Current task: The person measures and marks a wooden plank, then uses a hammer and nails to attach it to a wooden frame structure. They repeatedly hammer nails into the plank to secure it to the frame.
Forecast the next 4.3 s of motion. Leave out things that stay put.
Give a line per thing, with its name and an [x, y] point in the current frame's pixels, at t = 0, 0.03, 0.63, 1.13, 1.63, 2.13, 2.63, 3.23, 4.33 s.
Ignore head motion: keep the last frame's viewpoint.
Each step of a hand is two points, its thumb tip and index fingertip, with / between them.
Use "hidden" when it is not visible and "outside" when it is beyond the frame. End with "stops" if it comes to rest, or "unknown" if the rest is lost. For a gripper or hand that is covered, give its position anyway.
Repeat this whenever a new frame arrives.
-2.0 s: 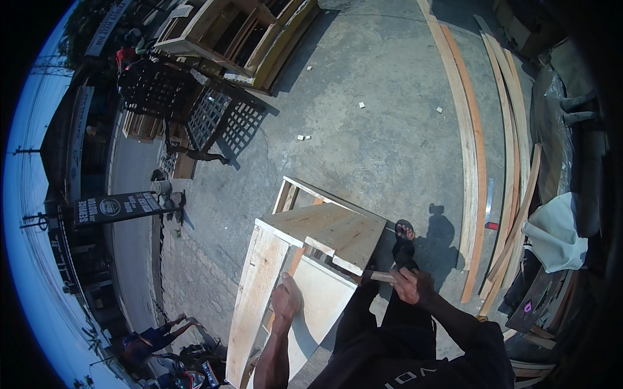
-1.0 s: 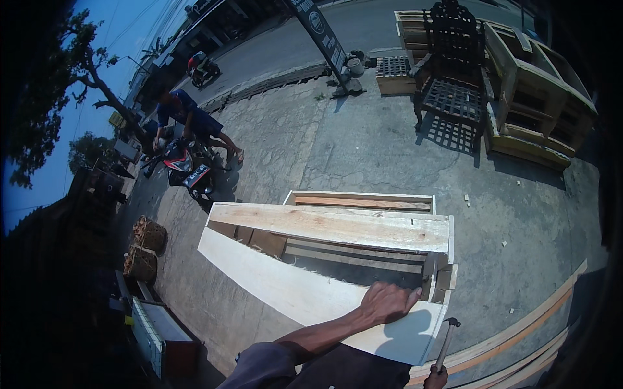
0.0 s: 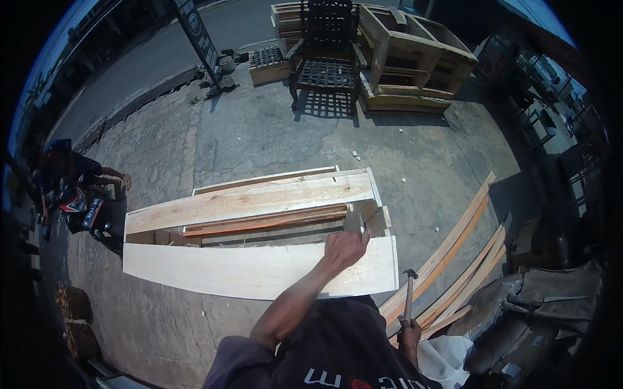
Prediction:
wide pale plywood plank: [255, 270] [256, 268] [261, 253] [261, 263] [245, 285] [252, 289] [267, 276] [268, 258] [238, 262]
claw hammer: [409, 297] [410, 297] [415, 283] [402, 224] [390, 228] [389, 232] [400, 233] [398, 244] [403, 232]
left hand: [371, 237]/[355, 251] [369, 228]/[354, 243] [355, 207]/[341, 217] [358, 225]/[345, 240] [368, 247]/[354, 264] [366, 252]/[350, 267] [358, 231]/[339, 244] [350, 219]/[335, 233] [257, 256]/[248, 255]
right hand: [402, 321]/[403, 321] [403, 320]/[403, 320] [413, 305]/[412, 306] [395, 249]/[399, 252] [385, 264]/[385, 259] [383, 271]/[381, 265] [395, 264]/[392, 266] [400, 256]/[393, 256] [390, 253]/[400, 243]

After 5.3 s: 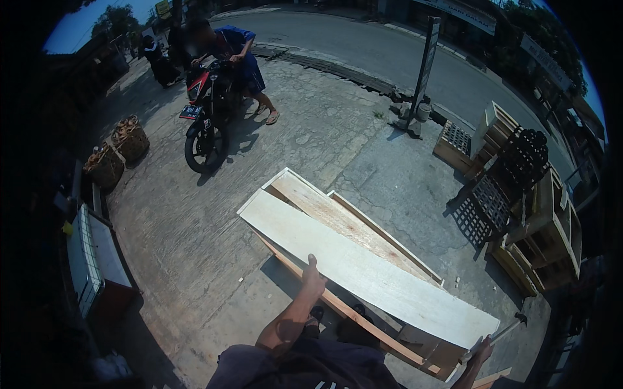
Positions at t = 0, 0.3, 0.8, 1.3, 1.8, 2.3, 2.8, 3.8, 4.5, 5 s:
wide pale plywood plank: [350, 269] [348, 264] [366, 221] [362, 249] [347, 278] [323, 298] [321, 327] outside outside [291, 384]
claw hammer: [501, 333] [507, 310] [518, 216] [517, 267] [500, 338] outside outside outside outside outside
left hand: [311, 255]/[316, 261] [314, 252]/[322, 258] [334, 223]/[340, 227] [325, 238]/[332, 241] [307, 258]/[316, 262] [293, 276]/[303, 280] [304, 305]/[309, 311] outside outside [339, 372]/[338, 372]
right hand: [488, 336]/[488, 338] [495, 313]/[493, 315] [509, 231]/[510, 233] [507, 270]/[506, 273] [487, 335]/[483, 337] outside outside outside outside outside

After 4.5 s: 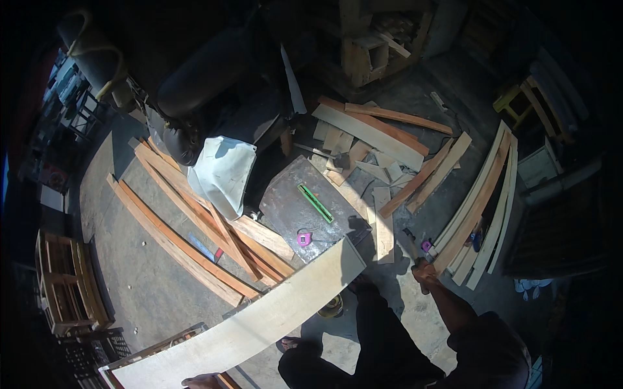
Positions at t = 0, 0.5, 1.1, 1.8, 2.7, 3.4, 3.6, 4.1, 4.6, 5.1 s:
wide pale plywood plank: [251, 329] [307, 300] [284, 285] stops
claw hammer: [417, 258] [410, 217] hidden hidden hidden hidden hidden hidden hidden [399, 230]
pink tape measure: [305, 238] [305, 238] [305, 238] [302, 251] [353, 269] [306, 275] [341, 262] [382, 232] [383, 236] [379, 276]
black pen: hidden [332, 239] [326, 212] [301, 225] hidden hidden hidden [381, 208] [378, 217] [377, 250]
left hand: [188, 369]/[195, 371] [234, 339]/[236, 335] [277, 259]/[263, 256] [309, 254]/[300, 244] [215, 320]/[221, 318] [255, 330]/[253, 332] [251, 320]/[249, 317] [325, 279]/[325, 271] [320, 279]/[316, 271] [339, 300]/[329, 306]
right hand: [413, 267]/[417, 264] [406, 216]/[408, 208] [327, 232]/[328, 225] [321, 261]/[307, 243] [354, 260]/[354, 250] [298, 280]/[308, 269] [333, 268]/[342, 255] [376, 232]/[387, 228] [377, 239]/[380, 233] [372, 283]/[369, 278]

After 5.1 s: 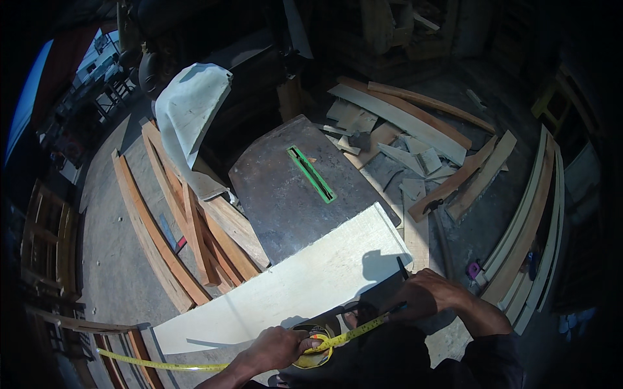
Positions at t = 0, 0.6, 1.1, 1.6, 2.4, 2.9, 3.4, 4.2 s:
wide pale plywood plank: [287, 290] [297, 284] [253, 274] [197, 268] [243, 274] [260, 279] [258, 271] [260, 266]
pink tape measure: [407, 307] hidden hidden hidden [417, 327] hidden hidden hidden
black pen: [403, 270] [428, 290] hidden hidden [351, 190] [316, 301] [300, 294] [297, 290]
left hand: [322, 344]/[306, 350] [268, 297]/[266, 294] [180, 272]/[188, 287] [152, 285]/[157, 291] [178, 292]/[179, 301] [196, 277]/[194, 288] [199, 270]/[195, 277] [196, 269]/[192, 273]
right hand: [391, 320]/[386, 311] [408, 299]/[413, 289] [322, 281]/[320, 271] [325, 275]/[322, 264] [366, 194]/[363, 190] [320, 293]/[309, 271] [315, 283]/[301, 265] [310, 280]/[299, 261]

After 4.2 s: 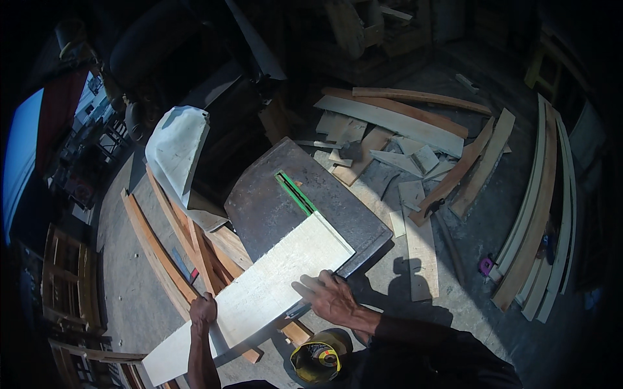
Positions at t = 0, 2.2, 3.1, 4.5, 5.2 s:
wide pale plywood plank: [261, 292] [252, 290] [247, 279] [239, 268] [235, 263]
black pen: [298, 311] [292, 303] [288, 288] [276, 276] [271, 270]
left hand: [208, 298]/[205, 302] [202, 286]/[204, 296] [199, 275]/[200, 285] [195, 266]/[196, 278] [196, 262]/[194, 272]
right hand: [310, 301]/[297, 283] [304, 294]/[290, 277] [300, 281]/[285, 267] [292, 264]/[276, 252] [288, 260]/[271, 244]

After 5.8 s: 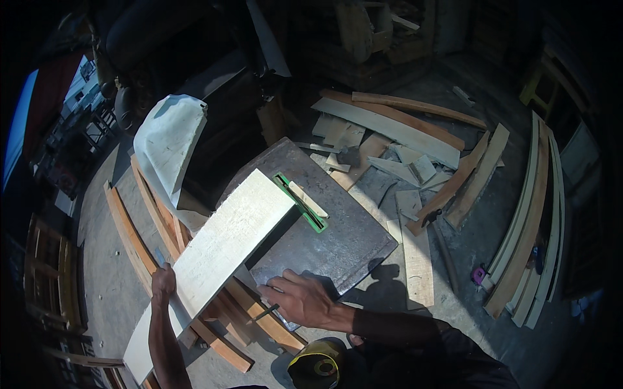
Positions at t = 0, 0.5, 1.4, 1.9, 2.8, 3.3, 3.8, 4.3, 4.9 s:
wide pale plywood plank: [209, 261] [199, 306] [249, 328] [238, 331] outside outside outside hidden hidden
claw hammer: [442, 243] [442, 243] [442, 243] [442, 248] [482, 313] outside outside [242, 383] hidden
left hand: [165, 265]/[165, 274] [167, 332]/[169, 336] [196, 341]/[199, 348] [190, 346]/[193, 360] outside unknown
right hand: [284, 302]/[267, 288] [443, 295]/[449, 280] [410, 340]/[412, 326] [448, 279]/[454, 261] [503, 335]/[510, 331] outside/[514, 387] [435, 381]/[456, 383] [275, 388]/[291, 384] unknown

